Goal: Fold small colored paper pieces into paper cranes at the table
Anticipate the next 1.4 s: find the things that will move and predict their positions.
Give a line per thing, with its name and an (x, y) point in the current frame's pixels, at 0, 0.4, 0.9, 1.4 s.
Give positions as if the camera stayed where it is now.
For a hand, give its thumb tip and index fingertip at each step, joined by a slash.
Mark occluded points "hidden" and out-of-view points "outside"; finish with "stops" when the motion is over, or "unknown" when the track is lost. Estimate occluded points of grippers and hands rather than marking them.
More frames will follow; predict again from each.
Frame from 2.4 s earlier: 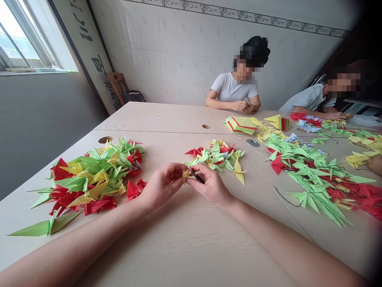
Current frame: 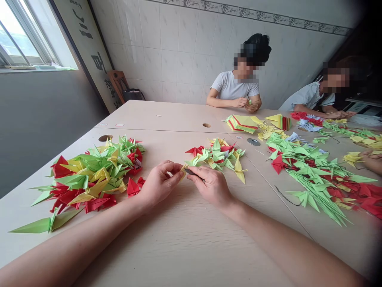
left hand: (185, 173)/(187, 173) (185, 172)/(186, 173) (182, 168)/(179, 170) (180, 167)/(178, 166)

